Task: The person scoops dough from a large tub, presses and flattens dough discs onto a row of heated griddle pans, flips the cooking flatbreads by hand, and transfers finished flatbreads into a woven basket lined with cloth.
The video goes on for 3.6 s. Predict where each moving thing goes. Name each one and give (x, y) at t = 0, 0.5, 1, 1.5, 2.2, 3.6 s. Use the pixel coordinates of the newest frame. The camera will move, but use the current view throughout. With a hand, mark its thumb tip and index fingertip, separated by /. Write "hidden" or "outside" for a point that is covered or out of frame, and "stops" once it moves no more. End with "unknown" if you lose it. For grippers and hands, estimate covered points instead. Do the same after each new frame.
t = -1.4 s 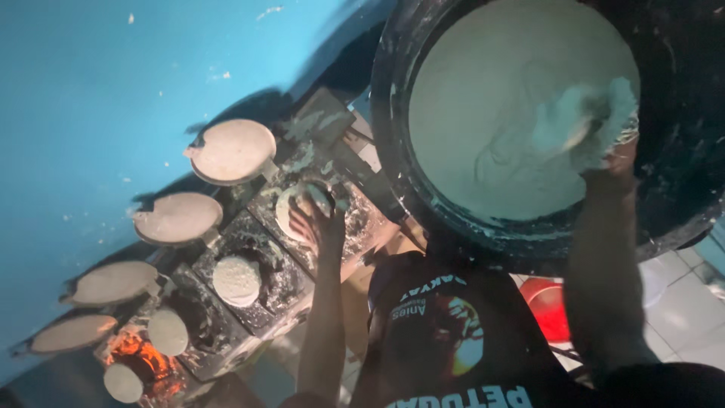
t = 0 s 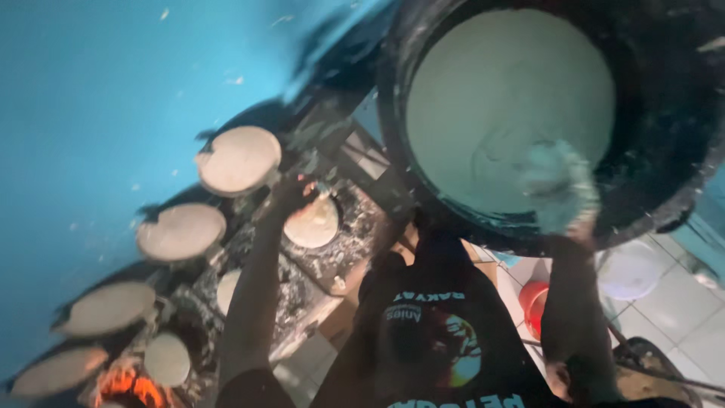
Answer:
lump of wet dough: (551, 176) (534, 187) (503, 222) (515, 219) (495, 171) (406, 244)
thin round flatbread: (312, 221) (312, 221) (312, 221) (312, 221) (312, 221) (338, 220)
left hand: (325, 190)/(322, 175) (319, 229)/(308, 195) (320, 240)/(314, 213) (330, 226)/(313, 209) (329, 226)/(317, 216) (340, 253)/(354, 242)
right hand: (601, 177)/(570, 162) (599, 191)/(565, 173) (578, 212)/(541, 189) (557, 220)/(523, 192) (525, 159)/(496, 143) (406, 231)/(388, 223)

